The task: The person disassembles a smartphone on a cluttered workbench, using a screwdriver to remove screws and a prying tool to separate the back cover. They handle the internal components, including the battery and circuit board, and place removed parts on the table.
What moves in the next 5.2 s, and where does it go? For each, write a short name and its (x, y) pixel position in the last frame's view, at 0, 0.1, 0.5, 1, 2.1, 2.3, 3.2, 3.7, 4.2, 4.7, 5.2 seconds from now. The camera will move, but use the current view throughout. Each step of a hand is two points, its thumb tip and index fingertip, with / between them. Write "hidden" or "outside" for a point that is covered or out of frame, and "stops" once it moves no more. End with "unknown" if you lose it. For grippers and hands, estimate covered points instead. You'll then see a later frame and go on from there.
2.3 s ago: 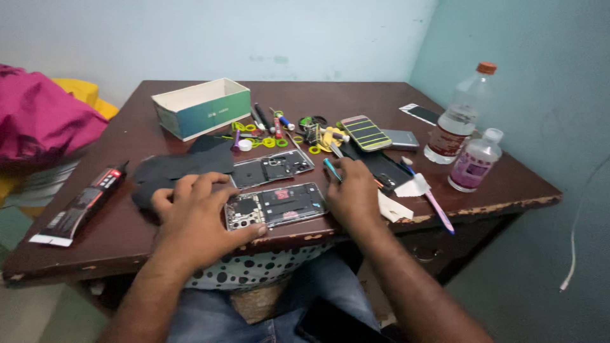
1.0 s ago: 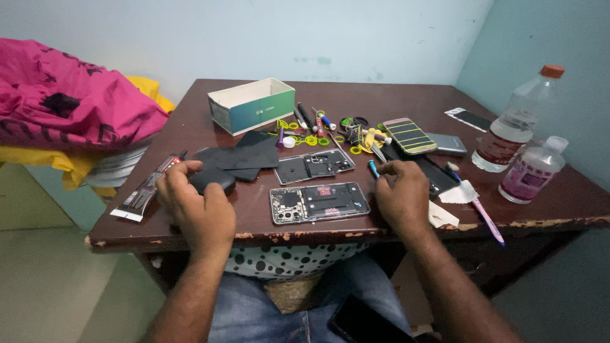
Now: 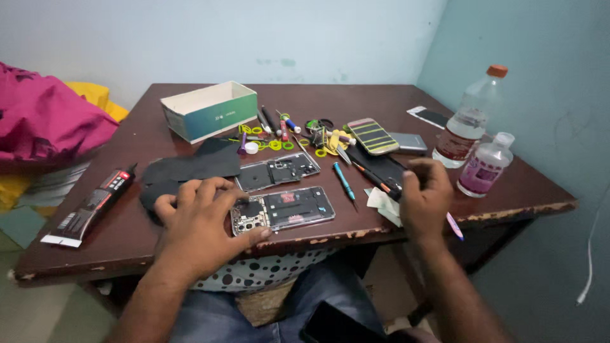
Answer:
crumpled white tissue: (384, 204) (384, 204) (384, 202) (399, 175) stops
small metal prying blade: (368, 191) (368, 191) (368, 191) (368, 191) (345, 194) (338, 205) (322, 218) (321, 225) (322, 227) (318, 222) (320, 228)
left hand: (265, 237)/(245, 194) (264, 242)/(245, 196) (263, 237)/(242, 196) (263, 237)/(244, 195) (304, 230)/(290, 192) (304, 233)/(289, 196) stops
right hand: (409, 173)/(411, 166) (405, 171)/(405, 167) (395, 210)/(399, 197) (397, 186)/(398, 167) (350, 204)/(343, 187) (345, 208)/(336, 200) (330, 223)/(326, 214) (329, 231)/(326, 222) (330, 235)/(328, 224) (328, 221)/(325, 215) (331, 240)/(323, 226)

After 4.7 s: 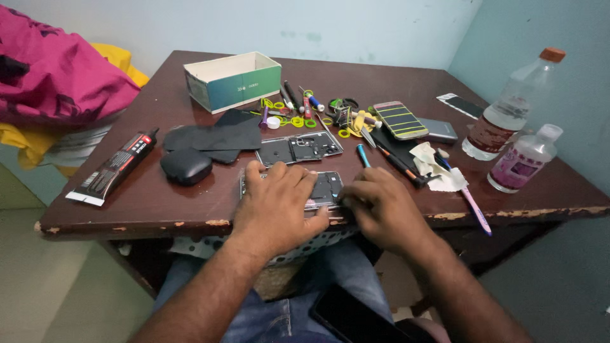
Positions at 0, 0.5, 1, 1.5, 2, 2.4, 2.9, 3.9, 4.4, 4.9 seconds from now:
opened smartphone with exposed internals: (294, 192) (293, 194) (296, 198) (309, 207) (328, 207) (320, 204) (317, 191) (322, 190) stops
small metal prying blade: (339, 202) (342, 208) (355, 203) (373, 173) (372, 183) (361, 221) (343, 194) (314, 214) (311, 214) (315, 217)
left hand: (325, 213)/(311, 174) (323, 213)/(309, 177) (335, 230)/(311, 180) (352, 250)/(321, 202) (325, 231)/(349, 203) (341, 267)/(333, 196) (316, 256)/(299, 185) (317, 236)/(292, 193) stops
right hand: (349, 202)/(347, 196) (352, 221)/(345, 207) (365, 200)/(359, 193) (381, 168)/(374, 170) (378, 181)/(383, 188) (370, 218)/(364, 224) (352, 196)/(344, 190) (328, 219)/(313, 211) (329, 218)/(311, 208) (334, 224)/(319, 215)

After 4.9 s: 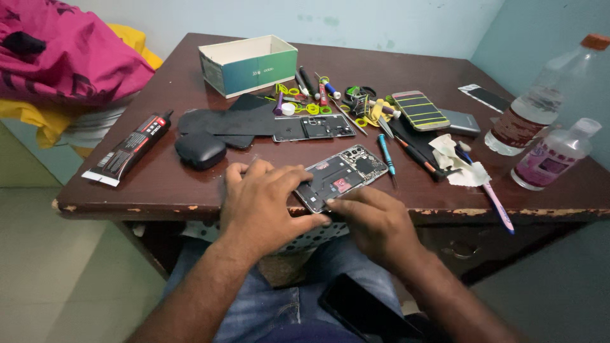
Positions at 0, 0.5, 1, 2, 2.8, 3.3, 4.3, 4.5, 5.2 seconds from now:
small metal prying blade: (328, 206) (326, 216) (326, 206) (325, 213) (327, 218) (331, 213) (327, 214) (331, 217) (345, 199)
left hand: (327, 227)/(307, 177) (317, 224)/(310, 176) (321, 228)/(310, 178) (320, 229)/(312, 179) (322, 233)/(310, 180) (326, 233)/(311, 181) (326, 232)/(311, 180) (324, 235)/(310, 181) (325, 225)/(318, 191)
right hand: (347, 213)/(332, 204) (339, 221)/(327, 211) (342, 214)/(328, 203) (343, 217)/(330, 206) (339, 223)/(333, 212) (343, 215)/(336, 207) (333, 219)/(334, 211) (336, 223)/(333, 212) (350, 212)/(345, 200)

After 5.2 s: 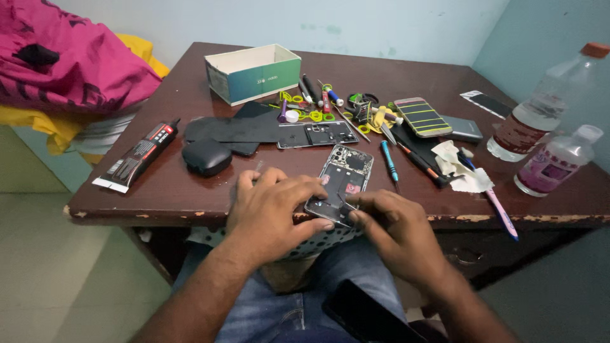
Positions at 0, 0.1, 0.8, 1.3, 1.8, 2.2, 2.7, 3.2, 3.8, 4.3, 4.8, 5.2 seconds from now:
opened smartphone with exposed internals: (339, 184) (338, 185) (338, 185) (338, 186) (338, 185) (336, 185) (337, 184) (337, 184) (337, 187) (340, 187) (342, 189) (326, 195)
small metal prying blade: (349, 205) (345, 205) (339, 204) (339, 206) (334, 213) (333, 221) (332, 220) (333, 225) (401, 198) (411, 193) (416, 192) (407, 190)
left hand: (330, 230)/(322, 197) (329, 232)/(324, 196) (329, 233)/(325, 195) (330, 234)/(325, 195) (324, 229)/(320, 195) (323, 231)/(322, 197) (325, 227)/(321, 198) (326, 227)/(321, 198) (354, 251)/(341, 207) (319, 223)/(362, 197) (374, 228)/(360, 176) (358, 226)/(340, 176)
right hand: (354, 218)/(350, 205) (352, 216)/(349, 206) (344, 216)/(342, 212) (344, 217)/(341, 211) (337, 220)/(338, 214) (346, 237)/(335, 220) (348, 237)/(337, 219) (344, 238)/(334, 222) (407, 199)/(403, 199) (419, 189)/(411, 194) (421, 189)/(415, 195) (412, 191)/(402, 188)

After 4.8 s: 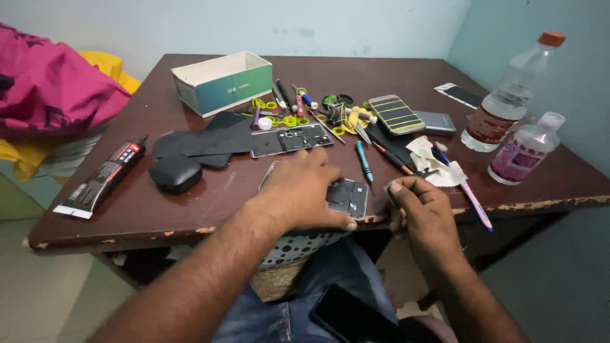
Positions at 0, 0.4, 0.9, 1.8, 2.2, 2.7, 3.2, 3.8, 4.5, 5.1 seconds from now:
opened smartphone with exposed internals: (316, 192) (301, 200) (307, 208) (304, 213) (302, 213) (303, 211) (306, 209) stops
small metal prying blade: (390, 190) (381, 189) (342, 167) (374, 152) (370, 153) (366, 154) (350, 164) hidden hidden hidden
left hand: (350, 230)/(334, 178) (334, 229)/(313, 180) (337, 229)/(301, 190) (296, 159)/(302, 183) (321, 187)/(301, 206) (308, 231)/(297, 203) (335, 245)/(300, 204) (338, 229)/(301, 196) (336, 229)/(300, 205) (337, 232)/(295, 205)
right hand: (394, 187)/(389, 193) (385, 189)/(377, 186) (343, 172)/(341, 160) (379, 156)/(383, 143) (375, 159)/(375, 149) (372, 160)/(371, 150) (353, 169)/(351, 155) (336, 149)/(337, 137) (294, 147)/(318, 146) (304, 136)/(312, 129)

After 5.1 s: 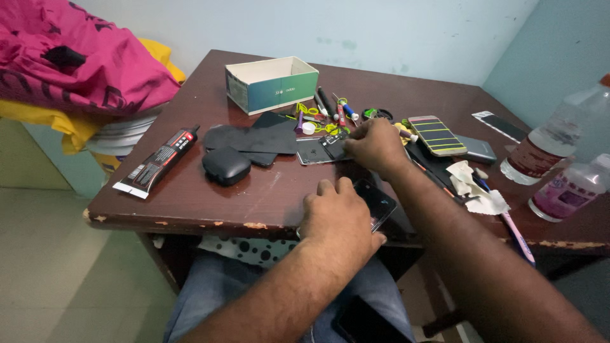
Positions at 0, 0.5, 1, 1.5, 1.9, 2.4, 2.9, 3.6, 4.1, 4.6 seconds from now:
opened smartphone with exposed internals: (351, 216) (352, 215) (352, 217) (352, 217) (353, 217) (352, 216) (352, 217) (347, 223) (333, 218) (331, 223)
small metal prying blade: hidden hidden hidden hidden hidden hidden hidden (404, 148) (382, 176) (379, 179)
black motherboard cover plate: (336, 147) (339, 135) (335, 147) (330, 148) (330, 146) (339, 124) (332, 144) (346, 150) stops
left hand: (380, 246)/(337, 213) (380, 246)/(339, 212) (379, 247)/(337, 214) (383, 244)/(343, 211) (381, 246)/(339, 212) (381, 245)/(343, 210) (380, 247)/(340, 212) (379, 246)/(340, 182) (364, 208)/(341, 178) (352, 214)/(353, 176)
right hand: (347, 146)/(354, 140) (351, 132)/(352, 126) (345, 160)/(343, 138) (345, 163)/(347, 144) (344, 163)/(343, 145) (349, 141)/(350, 124) (338, 153)/(344, 131) (401, 160)/(405, 150) (392, 181)/(385, 172) (389, 185)/(386, 176)

